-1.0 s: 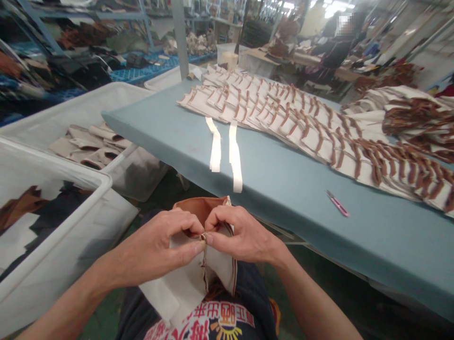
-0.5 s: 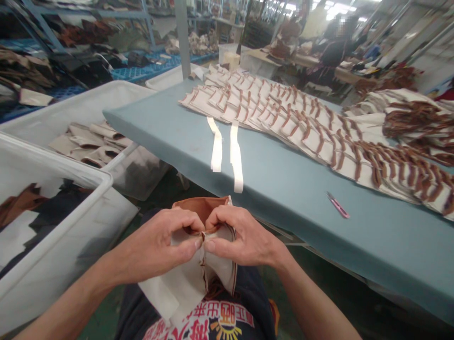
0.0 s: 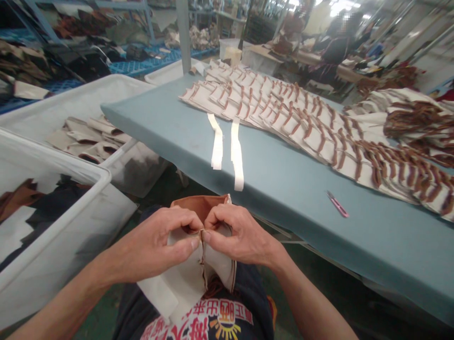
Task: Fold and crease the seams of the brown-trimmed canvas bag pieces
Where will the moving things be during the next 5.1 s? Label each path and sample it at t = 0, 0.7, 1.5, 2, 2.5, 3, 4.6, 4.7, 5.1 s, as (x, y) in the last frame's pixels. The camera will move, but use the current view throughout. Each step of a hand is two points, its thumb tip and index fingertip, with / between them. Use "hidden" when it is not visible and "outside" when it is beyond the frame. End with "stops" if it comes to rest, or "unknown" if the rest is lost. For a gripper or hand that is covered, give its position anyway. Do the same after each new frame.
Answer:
cream canvas bag piece with brown lining: (196, 258) (193, 258) (190, 261) (188, 262) (185, 265) (183, 267) (191, 253) stops
left hand: (195, 238)/(196, 247) (200, 233)/(193, 247) (198, 229)/(197, 248) (195, 224)/(180, 247) (192, 243)/(170, 260) (194, 245)/(169, 261) unknown
right hand: (203, 234)/(211, 239) (199, 231)/(209, 237) (188, 245)/(202, 236) (192, 247)/(206, 243) (200, 250)/(200, 249) (201, 254)/(206, 246) (177, 252)/(213, 239) (178, 256)/(216, 237) (184, 261)/(212, 241)

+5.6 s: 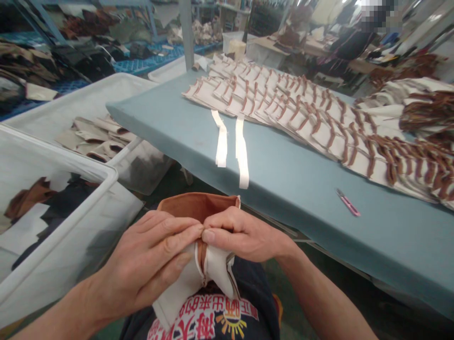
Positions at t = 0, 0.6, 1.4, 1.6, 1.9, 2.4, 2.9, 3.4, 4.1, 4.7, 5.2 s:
cream canvas bag piece with brown lining: (199, 257) (194, 263) (202, 258) (212, 255) (205, 262) (201, 260) (224, 265) (218, 262) (213, 268) (200, 271) (200, 268)
left hand: (180, 246)/(203, 232) (198, 254)/(178, 269) (205, 252)/(186, 277) (205, 254)/(186, 293) (200, 246)/(165, 277) (170, 231)/(139, 249) (224, 268)/(210, 236) (218, 232)/(192, 240) (206, 227)/(188, 245) (185, 230)/(178, 247) (183, 238)/(184, 254)
right hand: (192, 249)/(224, 249) (200, 257)/(216, 271) (219, 264)/(224, 272) (212, 262)/(221, 265) (226, 239)/(232, 233) (223, 241)/(235, 246) (210, 249)/(223, 249) (210, 233)/(219, 239) (201, 247)/(219, 240) (194, 239)/(210, 236) (186, 256)/(208, 245)

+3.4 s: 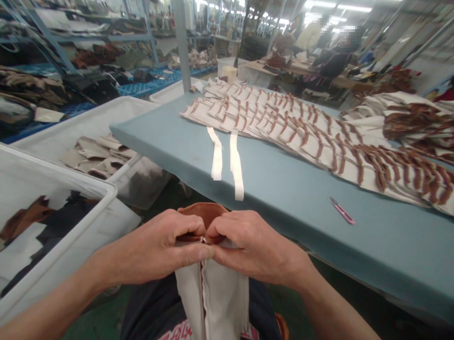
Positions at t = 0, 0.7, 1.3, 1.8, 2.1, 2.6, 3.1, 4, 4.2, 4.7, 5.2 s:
cream canvas bag piece with brown lining: (211, 276) (206, 282) (194, 285) (193, 281) (201, 276) (216, 270) (213, 274) (206, 269) (199, 265) (189, 255) (194, 268)
left hand: (211, 245)/(186, 254) (200, 240)/(182, 259) (180, 244)/(172, 262) (177, 252)/(178, 269) (183, 252)/(199, 243) (198, 249)/(216, 226) (199, 249)/(200, 266) (198, 242)/(165, 255) (193, 232)/(160, 250) (193, 227)/(185, 253) (201, 238)/(187, 265)
right hand: (204, 247)/(213, 252) (195, 261)/(213, 253) (189, 253)/(203, 249) (181, 270)/(202, 259) (184, 271)/(209, 250) (211, 222)/(226, 237) (212, 249)/(214, 263) (190, 232)/(203, 240) (189, 224)/(197, 221) (171, 258)/(199, 246) (181, 289)/(196, 261)

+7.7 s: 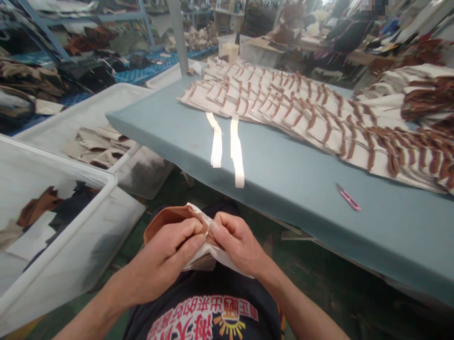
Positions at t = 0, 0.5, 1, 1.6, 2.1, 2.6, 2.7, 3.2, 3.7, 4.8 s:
cream canvas bag piece with brown lining: (199, 244) (195, 235) (207, 253) (204, 255) (199, 257) (201, 267) (202, 263) (199, 259) (202, 260) (189, 253)
left hand: (206, 233)/(201, 255) (200, 232)/(195, 253) (192, 235)/(179, 258) (197, 227)/(172, 248) (178, 227)/(169, 247) (174, 204)/(186, 231) (174, 205)/(187, 233) (171, 213)/(175, 236) (197, 232)/(186, 258) (200, 282)/(166, 302)
right hand: (204, 223)/(219, 241) (201, 223)/(185, 221) (178, 231)/(212, 244) (180, 235)/(220, 246) (194, 248)/(224, 254) (177, 250)/(216, 256) (190, 237)/(219, 251) (198, 246)/(213, 254) (196, 241)/(213, 249) (183, 288)/(214, 293)

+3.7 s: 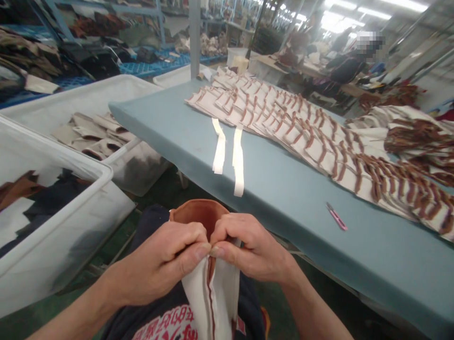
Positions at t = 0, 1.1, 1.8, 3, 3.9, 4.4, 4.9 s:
cream canvas bag piece with brown lining: (210, 269) (205, 262) (207, 284) (199, 259) (211, 265) (210, 268) (206, 267)
left hand: (205, 240)/(192, 266) (220, 294)/(177, 311) (198, 274)/(164, 280) (165, 231)/(150, 253) (202, 227)/(196, 256) (204, 226)/(197, 255) (209, 219)/(201, 246)
right hand: (208, 250)/(219, 258) (211, 299)/(227, 305) (195, 277)/(208, 283) (212, 235)/(224, 240) (205, 240)/(223, 243) (205, 245)/(228, 241) (215, 226)/(217, 231)

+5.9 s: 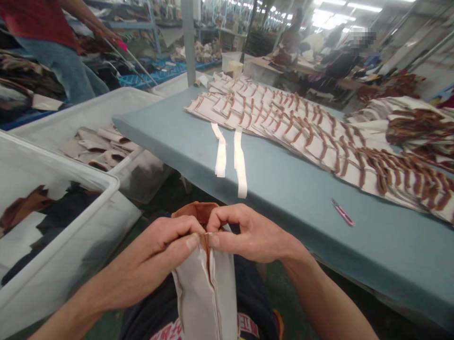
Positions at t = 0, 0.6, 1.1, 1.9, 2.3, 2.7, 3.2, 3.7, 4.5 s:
left hand: (200, 235)/(197, 258) (203, 239)/(191, 256) (203, 237)/(202, 253) (187, 249)/(207, 243) unknown
right hand: (200, 244)/(213, 247) (195, 260)/(227, 245) (206, 251)/(222, 252) (196, 254)/(216, 250) (205, 248)/(208, 259) (208, 247)/(219, 258) (193, 281)/(227, 269) (205, 253)/(218, 270) (195, 242)/(222, 257)

